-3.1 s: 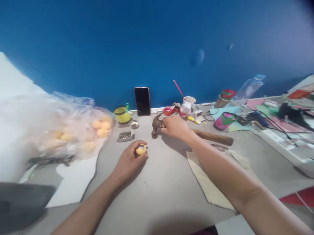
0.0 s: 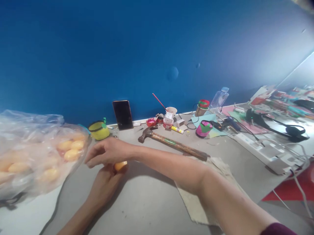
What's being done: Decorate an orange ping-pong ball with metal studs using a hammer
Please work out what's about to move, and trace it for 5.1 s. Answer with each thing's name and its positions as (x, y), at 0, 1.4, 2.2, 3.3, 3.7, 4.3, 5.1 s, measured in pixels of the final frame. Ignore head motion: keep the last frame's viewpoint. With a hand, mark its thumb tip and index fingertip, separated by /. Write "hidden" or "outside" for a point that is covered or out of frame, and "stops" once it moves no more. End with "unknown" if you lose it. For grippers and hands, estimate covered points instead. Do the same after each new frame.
orange ping-pong ball with metal studs: (120, 166) (122, 167) (124, 167) (125, 172) stops
small metal stud: hidden (130, 164) (131, 164) (129, 169) (129, 169) (127, 171) hidden
left hand: (125, 165)/(123, 166) (128, 172)/(127, 160) (129, 171)/(127, 159) (133, 173)/(132, 165) (133, 174)/(132, 166) (135, 172)/(127, 169) (133, 171)/(134, 168)
right hand: (86, 170)/(87, 166) (130, 167)/(131, 164) (130, 168)/(134, 164) (128, 174)/(131, 170) (128, 174)/(131, 171) (127, 175)/(130, 172) (126, 175)/(130, 173)

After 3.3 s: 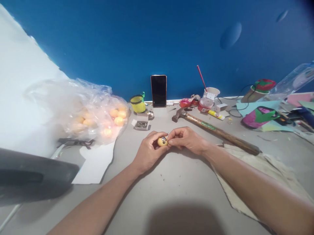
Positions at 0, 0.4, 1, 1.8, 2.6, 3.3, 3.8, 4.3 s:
left hand: (170, 145)/(168, 137) (170, 145)/(168, 138) (172, 144)/(163, 140) (171, 142)/(170, 141) (167, 144)/(166, 142) (171, 145)/(164, 143) (171, 144)/(164, 138) (170, 145)/(164, 134)
right hand: (167, 144)/(168, 142) (167, 144)/(168, 142) (166, 144)/(167, 143) (165, 144)/(167, 144) (165, 145)/(166, 146) (165, 147)/(166, 146) (161, 146)/(166, 145) (159, 142)/(167, 144)

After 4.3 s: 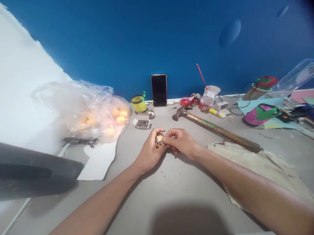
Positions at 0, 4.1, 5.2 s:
orange ping-pong ball with metal studs: (159, 140) (152, 141) (156, 144)
left hand: (171, 143)/(165, 132) (166, 141)/(158, 145) (170, 145)/(162, 148)

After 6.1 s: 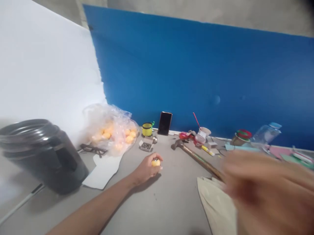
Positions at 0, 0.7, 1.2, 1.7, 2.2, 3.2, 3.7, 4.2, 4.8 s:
orange ping-pong ball with metal studs: (156, 163) (164, 166) (167, 161) (167, 162) (167, 161) (165, 161) (165, 162) (161, 163) (160, 159)
left hand: (164, 170)/(163, 162) (170, 172)/(167, 151) (170, 164)/(170, 161) (169, 167)/(167, 156) (168, 158)/(167, 157) (170, 163)/(167, 158) (171, 163)/(169, 158) (169, 166)/(165, 155) (165, 163)/(165, 154)

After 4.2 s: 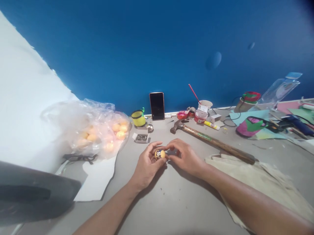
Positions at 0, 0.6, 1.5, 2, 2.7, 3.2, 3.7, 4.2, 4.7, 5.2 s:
orange ping-pong ball with metal studs: (160, 155) (157, 151) (153, 149) (156, 149) (155, 150) (154, 150) (156, 151) (156, 150) (157, 152) (155, 154)
claw hammer with wooden handle: (209, 140) (209, 140) (209, 140) (209, 141) (207, 139) (207, 142) (197, 144) (198, 143) (203, 144) (213, 150)
left hand: (169, 157)/(162, 144) (163, 155)/(162, 143) (162, 153)/(157, 143) (164, 153)/(159, 144) (161, 155)/(157, 143) (161, 155)/(157, 144) (162, 156)/(160, 150) (163, 157)/(162, 149) (162, 157)/(160, 148) (160, 157)/(160, 152)
right hand: (169, 155)/(165, 151) (174, 147)/(172, 147) (180, 139)/(177, 140) (192, 135)/(196, 133) (191, 136)/(190, 134) (186, 137)/(190, 137) (179, 141)/(188, 144) (182, 141)/(187, 142) (182, 141)/(186, 139) (188, 138)/(192, 138)

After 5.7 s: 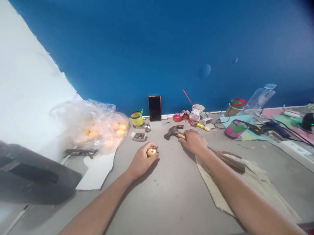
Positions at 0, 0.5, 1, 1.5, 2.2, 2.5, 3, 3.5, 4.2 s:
orange ping-pong ball with metal studs: (152, 152) (154, 152) (154, 152) (153, 151) (153, 150) (152, 146) (155, 147) stops
small metal stud: hidden hidden hidden hidden hidden (164, 142) (164, 145) (164, 148) (163, 149)
left hand: (157, 154)/(157, 150) (159, 154)/(161, 150) (158, 153)/(158, 153) (157, 153)/(155, 154) (158, 152)/(158, 148) (158, 151)/(156, 143) (160, 151)/(158, 143) stops
right hand: (181, 138)/(184, 138) (176, 134)/(174, 135) (141, 135)/(140, 136) (139, 136)/(139, 138) (147, 134)/(143, 132) (164, 144)/(165, 144) (164, 146)/(165, 147) (164, 148)/(164, 148) (163, 150)/(164, 150)

